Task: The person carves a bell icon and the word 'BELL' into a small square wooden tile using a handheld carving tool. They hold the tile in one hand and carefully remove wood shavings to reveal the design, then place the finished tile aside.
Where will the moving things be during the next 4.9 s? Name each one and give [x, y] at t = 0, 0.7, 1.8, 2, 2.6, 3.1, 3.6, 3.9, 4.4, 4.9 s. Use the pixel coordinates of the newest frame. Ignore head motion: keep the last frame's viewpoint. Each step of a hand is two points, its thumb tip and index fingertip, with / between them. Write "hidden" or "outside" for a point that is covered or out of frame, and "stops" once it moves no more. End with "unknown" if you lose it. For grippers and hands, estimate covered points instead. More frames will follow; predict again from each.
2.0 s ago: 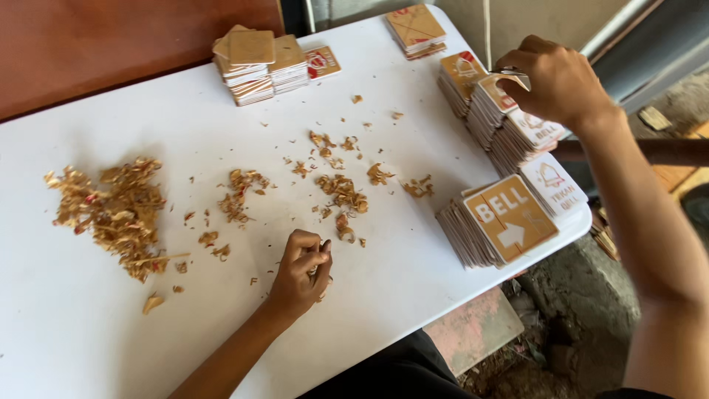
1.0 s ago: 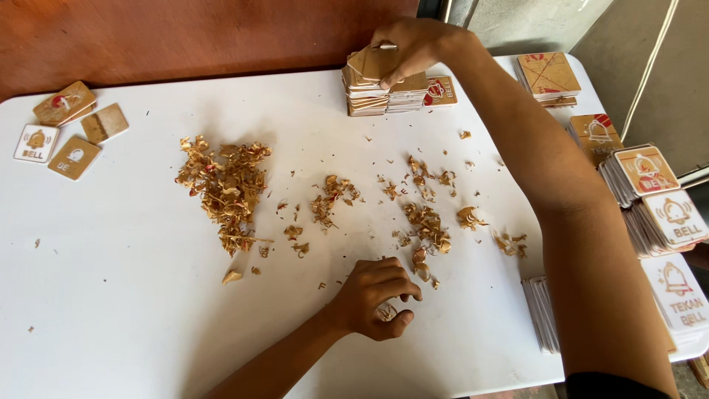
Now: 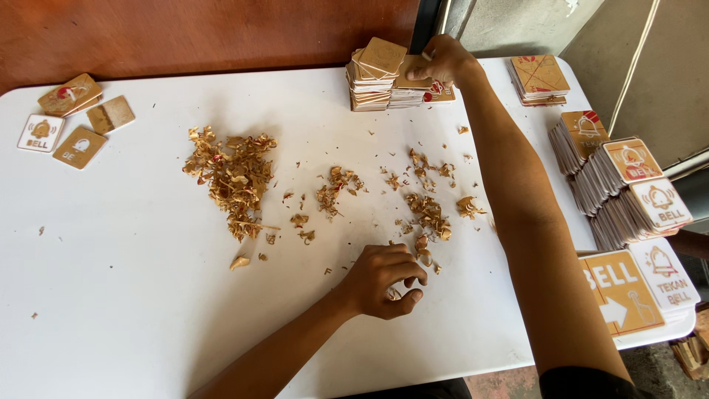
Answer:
small square tan tile with bell design: [413, 72] [450, 44] [412, 168] [409, 186] [442, 176] [447, 177] [423, 178] [421, 163] [412, 185] [412, 191]
slim pen-shaped carving knife: [427, 55] [495, 29] [455, 166] [455, 171] [494, 186] [500, 189] [517, 179] [489, 195] [450, 207] [433, 202]
left hand: [419, 289]/[420, 286] [410, 274]/[420, 275] [418, 176]/[394, 162] [386, 166]/[410, 169] [437, 201]/[436, 162] [396, 167]/[385, 125] [421, 174]/[425, 132] [385, 148]/[424, 124] [388, 169]/[417, 158] [389, 175]/[417, 166]
right hand: [408, 80]/[422, 58] [467, 19]/[461, 18] [426, 164]/[439, 128] [421, 176]/[424, 158] [467, 165]/[475, 151] [475, 169]/[483, 157] [505, 181]/[510, 155] [480, 188]/[475, 167] [445, 202]/[434, 191] [430, 204]/[421, 196]

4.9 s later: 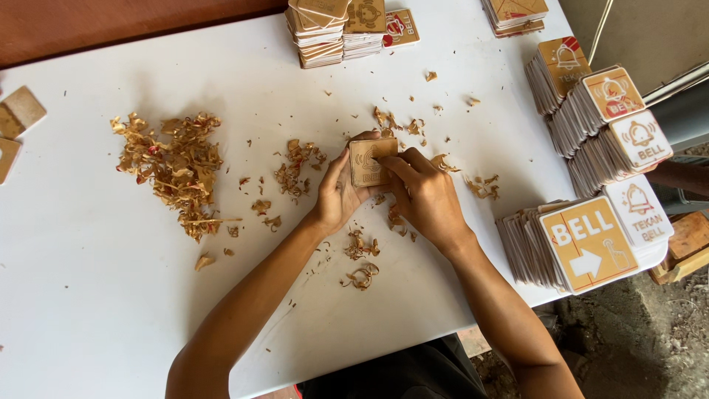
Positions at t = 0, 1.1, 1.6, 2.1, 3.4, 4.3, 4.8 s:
small square tan tile with bell design: [373, 162] [370, 160] [367, 158] [366, 156] [364, 157] [340, 144] [352, 151]
slim pen-shaped carving knife: [397, 172] [428, 160] [393, 184] [388, 186] [407, 167] [399, 188] [417, 174]
left hand: [345, 148]/[377, 131] [343, 150]/[370, 132] [335, 146]/[365, 131] [338, 149]/[363, 130] [332, 147]/[359, 129] [314, 146]/[326, 121] [319, 149]/[342, 126]
right hand: [394, 174]/[384, 167] [420, 154]/[425, 111] [384, 180]/[374, 172] [379, 179]/[370, 168] [398, 166]/[388, 150] [389, 185]/[371, 171] [408, 176]/[408, 129]

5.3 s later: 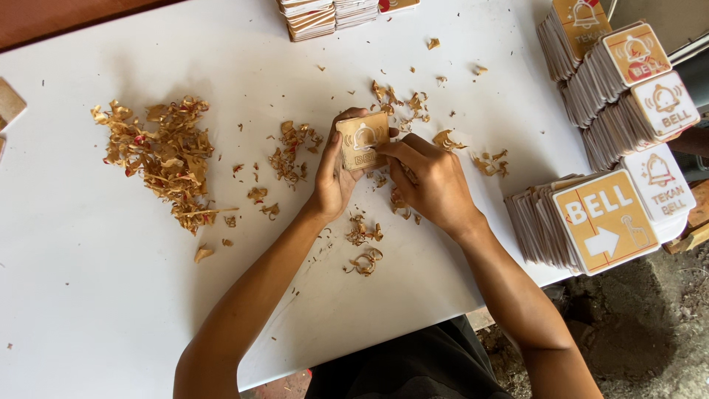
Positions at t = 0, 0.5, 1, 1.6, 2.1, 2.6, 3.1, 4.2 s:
slim pen-shaped carving knife: [405, 165] [399, 163] [399, 165] [399, 166] [395, 162] [392, 167] [389, 167] [395, 171]
left hand: [338, 134]/[364, 109] [332, 132]/[362, 112] [334, 132]/[366, 113] [335, 132]/[366, 115] [339, 136]/[369, 112] [343, 136]/[377, 114] [344, 135]/[377, 115] [349, 138]/[383, 119]

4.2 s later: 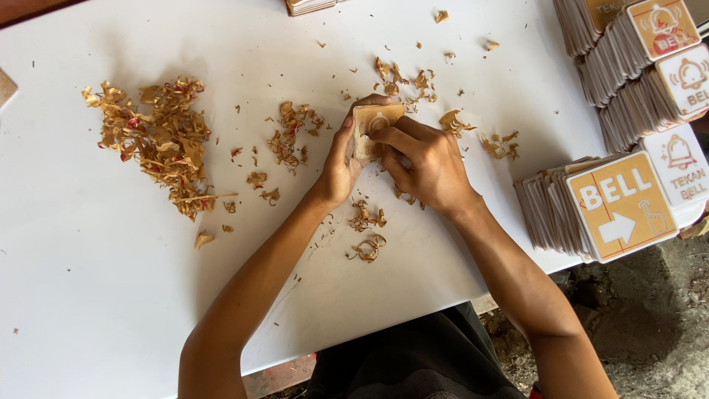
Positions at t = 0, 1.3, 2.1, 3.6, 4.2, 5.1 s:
small square tan tile with bell design: [378, 129] [381, 132] [377, 126] [383, 134] [365, 121] [365, 123]
slim pen-shaped carving knife: [399, 154] [396, 150] [387, 147] [426, 132] [414, 137] [412, 139]
left hand: [351, 119]/[387, 99] [354, 119]/[390, 102] [349, 115]/[381, 96] [355, 120]/[392, 98] [331, 109]/[368, 85] [330, 109]/[370, 89]
right hand: [387, 148]/[374, 140] [390, 141]/[383, 144] [383, 142]/[376, 141] [417, 119]/[404, 109] [405, 129]/[397, 122] [404, 130]/[389, 114]

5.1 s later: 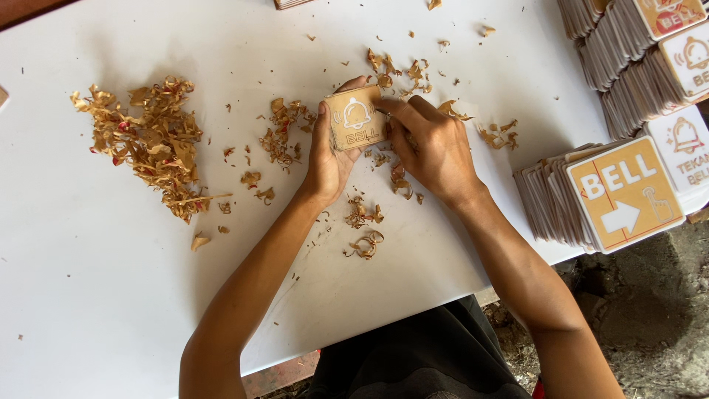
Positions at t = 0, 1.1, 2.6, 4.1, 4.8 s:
small square tan tile with bell design: [357, 117] [358, 119] [344, 108] [358, 114] [360, 119]
slim pen-shaped carving knife: [405, 132] [404, 133] [377, 154] [384, 144] [403, 125]
left hand: [319, 105]/[360, 81] [324, 107]/[362, 81] [309, 105]/[339, 75] [330, 108]/[363, 83] [327, 111]/[362, 83]
right hand: [396, 123]/[380, 107] [394, 125]/[382, 117] [367, 148]/[353, 139] [358, 145]/[359, 125] [387, 118]/[389, 111]

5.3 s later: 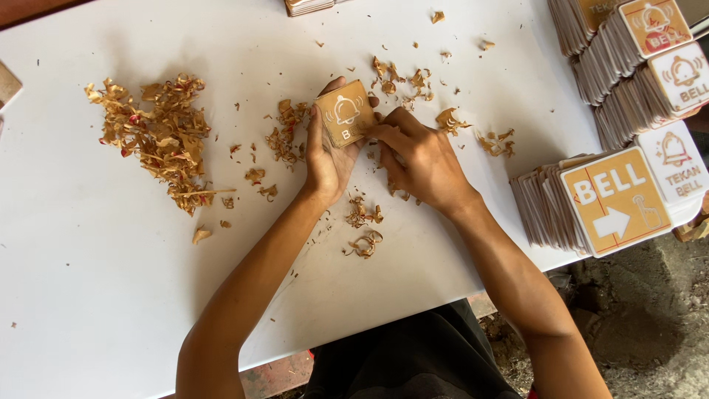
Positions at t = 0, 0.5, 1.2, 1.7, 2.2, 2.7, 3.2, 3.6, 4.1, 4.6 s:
slim pen-shaped carving knife: [393, 152] [389, 154] [378, 152] [375, 154] [375, 154] [408, 110] [392, 151] [386, 151] [384, 146] [396, 146]
right hand: [385, 144]/[370, 137] [379, 147]/[366, 142] [373, 149]/[357, 138] [371, 145]/[354, 138] [366, 144]/[354, 136] [411, 109]/[403, 82] [382, 139]/[364, 132] [377, 139]/[362, 130] [383, 139]/[360, 124] [386, 136]/[369, 126]

